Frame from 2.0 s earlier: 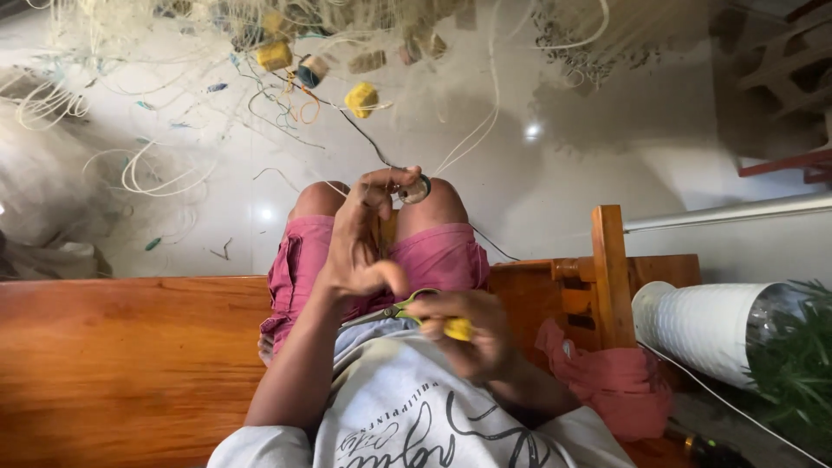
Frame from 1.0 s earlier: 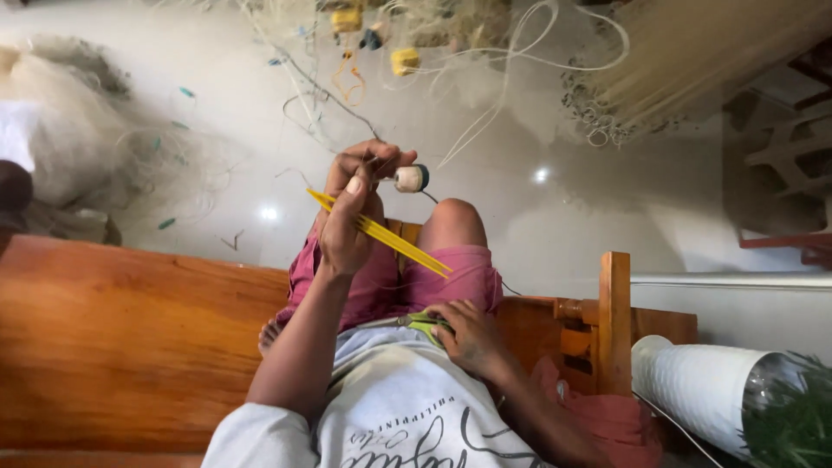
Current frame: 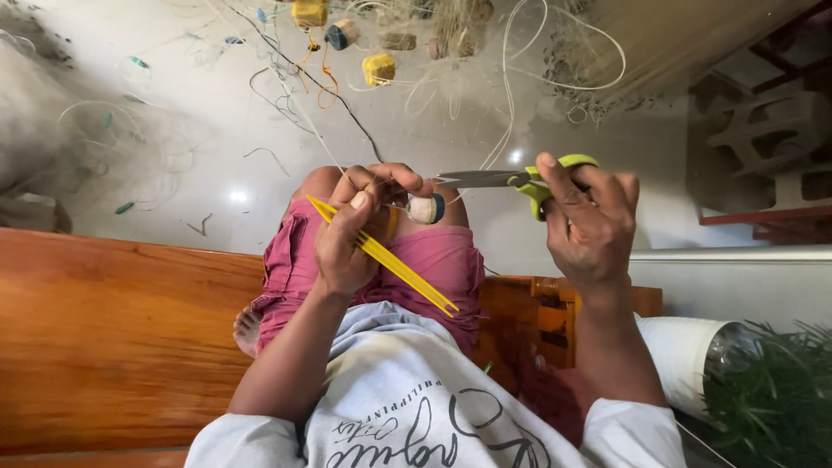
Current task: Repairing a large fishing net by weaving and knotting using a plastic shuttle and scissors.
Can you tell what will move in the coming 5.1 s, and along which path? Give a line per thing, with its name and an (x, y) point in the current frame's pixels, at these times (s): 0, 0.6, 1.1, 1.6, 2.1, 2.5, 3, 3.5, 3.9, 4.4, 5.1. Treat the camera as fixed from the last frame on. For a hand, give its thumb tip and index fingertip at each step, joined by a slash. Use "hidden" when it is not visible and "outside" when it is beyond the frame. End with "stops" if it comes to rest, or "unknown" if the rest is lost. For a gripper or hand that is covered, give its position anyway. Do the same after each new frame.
yellow plastic netting shuttle: (382, 256) (383, 251) (384, 247) (387, 247) (392, 251) (383, 216) (549, 198) (652, 170) (691, 198) outside (802, 171)
green-handled scissors: (520, 179) (517, 175) (516, 172) (513, 172) (517, 180) (439, 307) (433, 317) (447, 311) stops
white and dark green float: (425, 208) (428, 204) (430, 200) (435, 203) (440, 209) (413, 164) (603, 160) (715, 178) (818, 195) outside outside
pale yellow fishing net: (390, 18) (383, 11) (398, 9) (412, 15) (418, 15) outside outside outside outside outside outside
left hand: (364, 199)/(371, 208) (360, 185)/(372, 192) (360, 180)/(372, 187) (371, 184)/(380, 192) (380, 190)/(388, 197) (371, 157)/(384, 164) (590, 179)/(587, 173) (692, 165)/(679, 151) (717, 222)/(724, 183) (788, 150)/(822, 150) (424, 155)/(437, 139)
right hand: (552, 185)/(543, 162) (551, 176)/(537, 155) (556, 175)/(537, 152) (552, 172)/(530, 148) (553, 183)/(535, 159) (442, 312)/(441, 302) (452, 318)/(452, 326) (671, 205)/(698, 174) (709, 225)/(702, 186) outside outside

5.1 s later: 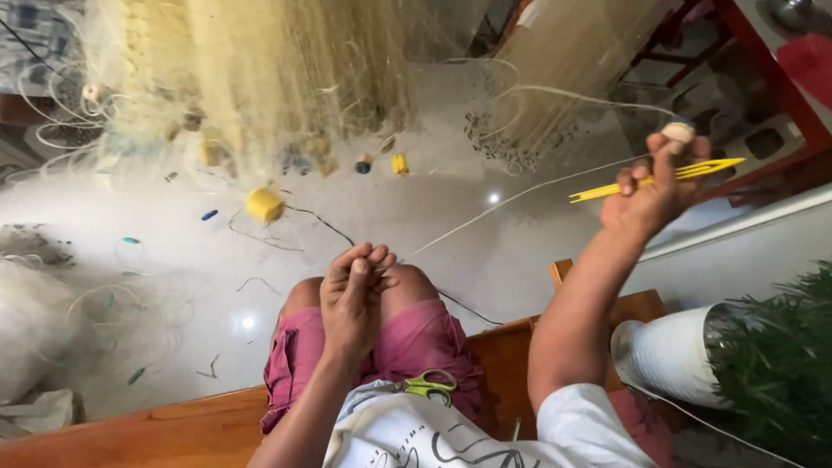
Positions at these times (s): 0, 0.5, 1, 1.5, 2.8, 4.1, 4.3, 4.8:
yellow plastic netting shuttle: (657, 179) (598, 188) (485, 227) (564, 227) (553, 241) (560, 215) (571, 212) (533, 234)
white and dark green float: (677, 131) (608, 144) (541, 157) (467, 172) (487, 166) (463, 166) (472, 160) (460, 158)
yellow foam float: (264, 204) (218, 227) (300, 206) (353, 174) (345, 302) (343, 287) (346, 286) (339, 192)
pale yellow fishing net: (260, 78) (232, 92) (225, 79) (250, 51) (262, 96) (252, 128) (256, 128) (233, 67)
left hand: (359, 264)/(366, 248) (315, 277)/(323, 262) (405, 255)/(417, 243) (415, 185)/(427, 166) (358, 304)/(349, 295) (359, 290)/(359, 274) (375, 288)/(366, 270) (440, 226)/(461, 198)
right hand: (669, 141)/(678, 140) (610, 153)/(627, 153) (500, 192)/(473, 204) (587, 202)/(575, 182) (560, 213)/(553, 211) (581, 186)/(572, 184) (594, 184)/(584, 181) (548, 210)/(548, 194)

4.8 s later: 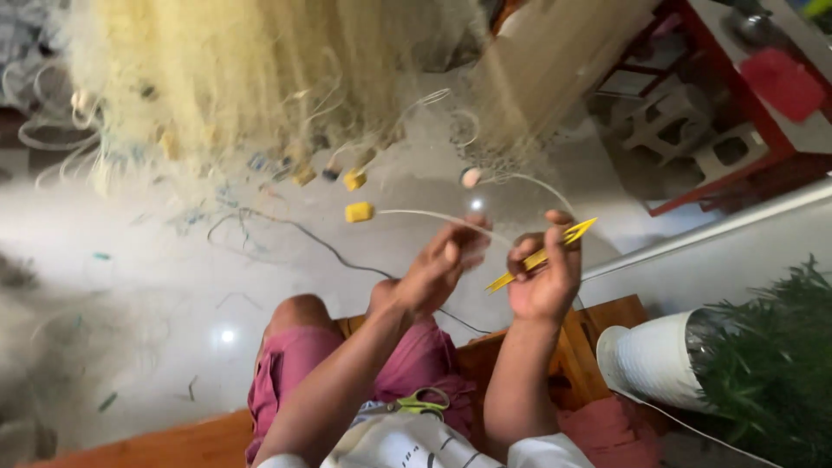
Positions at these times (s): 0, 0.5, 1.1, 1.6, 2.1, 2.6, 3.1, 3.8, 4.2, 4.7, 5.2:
yellow plastic netting shuttle: (542, 255) (536, 252) (507, 257) (426, 338) (493, 394) (536, 236) (443, 185) (445, 185) (454, 180) (445, 171) (452, 176)
green-handled scissors: (413, 406) (413, 406) (413, 406) (413, 406) (417, 398) (515, 222) (421, 170) (420, 165) (430, 159) (419, 149) (425, 155)
white and dark green float: (471, 177) (480, 178) (441, 207) hidden hidden hidden hidden hidden hidden hidden hidden
yellow foam float: (359, 212) (348, 177) (291, 210) (240, 227) (258, 180) (251, 216) (255, 249) (258, 251) (243, 237) (222, 220) (237, 237)
pale yellow fishing net: (247, 81) (273, 65) (240, 77) (219, 73) (213, 58) (212, 48) (225, 70) (214, 86) (198, 84) (186, 80) (211, 85)
left hand: (451, 245)/(470, 217) (410, 175)/(433, 134) (355, 163)/(374, 168) (331, 159)/(332, 168) (381, 127)/(382, 116) (338, 155)/(330, 160) (345, 162)/(330, 175) (346, 174)/(330, 183) (337, 165)/(315, 174) (334, 156)/(313, 169) (346, 169)/(328, 186)
right hand: (558, 231)/(558, 215) (556, 227)/(556, 220) (525, 231)/(526, 230) (411, 349)/(410, 346) (434, 403)/(418, 381) (496, 243)/(525, 203) (432, 195)/(431, 154) (445, 190)/(434, 150) (452, 183)/(442, 140) (450, 173)/(434, 129) (453, 178)/(437, 137)

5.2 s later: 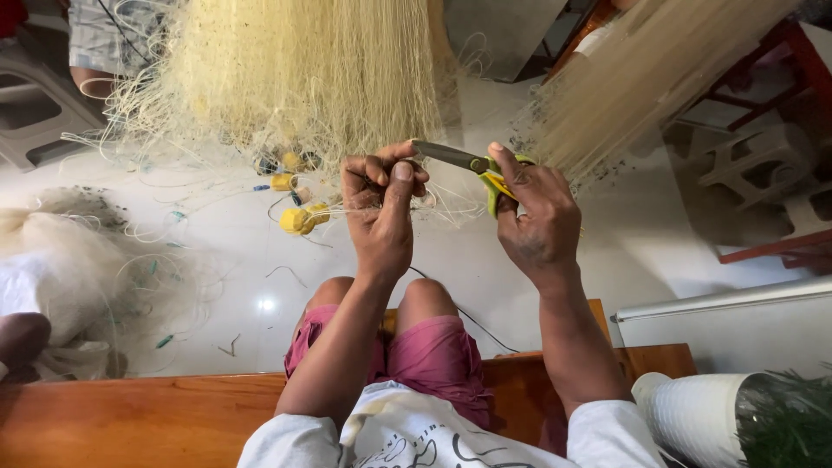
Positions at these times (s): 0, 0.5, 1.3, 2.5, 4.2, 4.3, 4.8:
yellow plastic netting shuttle: (503, 186) (516, 265) (537, 242) (521, 115) (753, 220) (754, 220) (474, 200)
green-handled scissors: (482, 166) (503, 257) (418, 383) stops
white and dark green float: hidden (431, 199) (423, 175) hidden (433, 193) hidden hidden
yellow foam float: (296, 221) (291, 223) (283, 182) (328, 261) (299, 222) (297, 234) (310, 251)
pale yellow fishing net: (293, 81) (299, 77) (301, 76) (342, 103) (296, 101) (295, 105) (315, 106)
left hand: (402, 169)/(383, 183) (377, 170)/(363, 174) (388, 148)/(364, 149) (444, 188)/(403, 191) (411, 183)/(382, 178) (410, 186)/(381, 180) (425, 197)/(393, 193)
right hand: (504, 187)/(494, 146) (509, 276)/(504, 247) (530, 249)/(512, 242) (554, 52)/(529, 68) outside outside/(829, 235) (451, 216)/(456, 175)

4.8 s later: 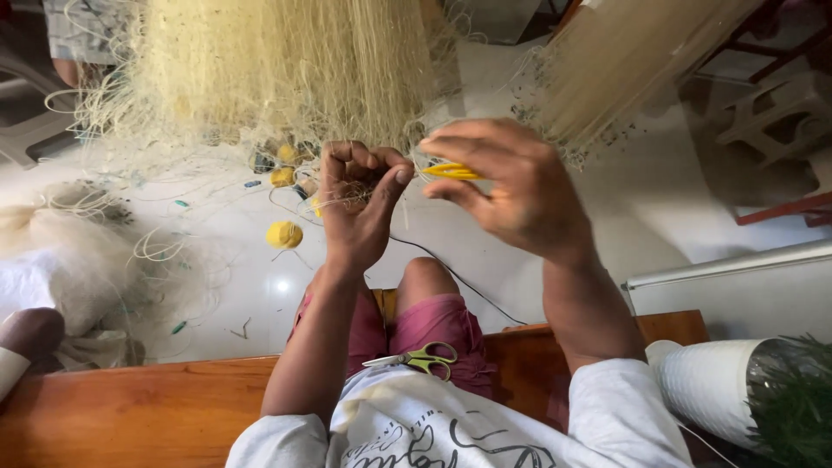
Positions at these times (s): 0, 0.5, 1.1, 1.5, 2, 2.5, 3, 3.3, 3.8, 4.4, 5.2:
yellow plastic netting shuttle: (451, 172) (448, 117) (399, 96) (387, 101) (406, 104) (413, 99) (470, 98) (459, 101) (452, 116) (456, 129) (451, 121)
yellow foam float: (283, 235) (293, 216) (274, 206) (251, 223) (244, 222) (235, 210) (262, 186) (276, 192) (296, 212) (293, 229) (252, 230)
pale yellow fishing net: (273, 78) (275, 67) (247, 63) (226, 69) (232, 77) (227, 71) (255, 65) (247, 71) (268, 75) (261, 84) (229, 75)
left hand: (402, 171)/(368, 169) (357, 142)/(343, 151) (326, 121)/(319, 144) (317, 131)/(307, 156) (329, 147)/(322, 164) (338, 139)/(335, 156) (388, 124)/(391, 125) (374, 127)/(371, 136) (385, 133)/(366, 152) (388, 148)/(366, 170) (364, 140)/(339, 169)
right hand: (428, 191)/(430, 146) (402, 129)/(399, 128) (350, 107)/(351, 113) (340, 118)/(340, 122) (353, 114)/(353, 114) (373, 107)/(373, 114) (431, 100)/(436, 113) (419, 106)/(423, 116) (412, 120)/(409, 121) (407, 135)/(402, 134) (431, 138)/(398, 89)

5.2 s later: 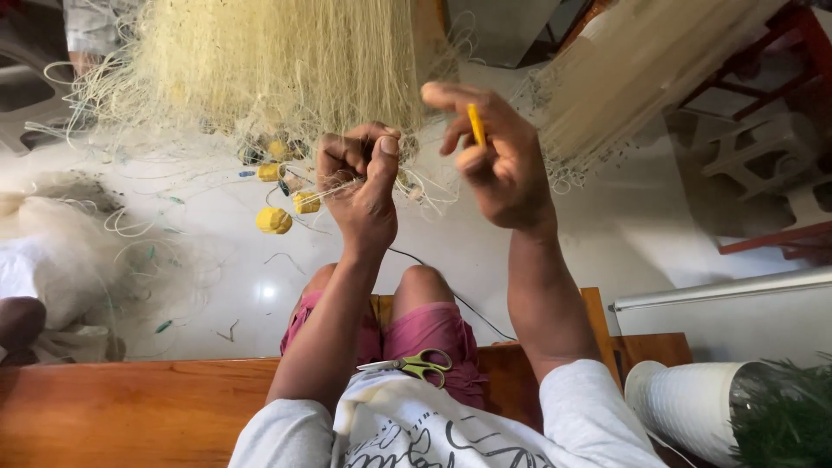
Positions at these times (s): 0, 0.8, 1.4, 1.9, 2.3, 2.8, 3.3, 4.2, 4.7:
yellow plastic netting shuttle: (477, 127) (388, 100) (439, 197) (431, 137) (440, 122) (567, 207) (456, 236) (449, 234) (443, 316)
white and dark green float: (415, 191) hidden hidden (407, 197) (414, 192) hidden hidden (413, 189) (411, 238)
yellow foam float: (273, 221) (264, 189) (264, 185) (271, 202) (286, 210) (306, 220) (310, 221) (275, 211) (239, 203)
pale yellow fishing net: (266, 72) (262, 68) (258, 58) (265, 62) (266, 63) (282, 73) (292, 73) (274, 71) (259, 66)
left hand: (387, 142)/(361, 168) (401, 135)/(365, 160) (397, 129)/(366, 151) (405, 137)/(372, 162) (407, 137)/(375, 163) (399, 139)/(370, 163) (389, 137)/(359, 160) (371, 142)/(348, 163) (367, 156)/(336, 167)
right hand: (459, 141)/(427, 96) (409, 113)/(392, 79) (445, 212)/(441, 198) (451, 141)/(440, 130) (457, 134)/(451, 89) (556, 227)/(548, 188) (438, 236)/(424, 249) (433, 238)/(435, 261) (444, 324)/(427, 294)

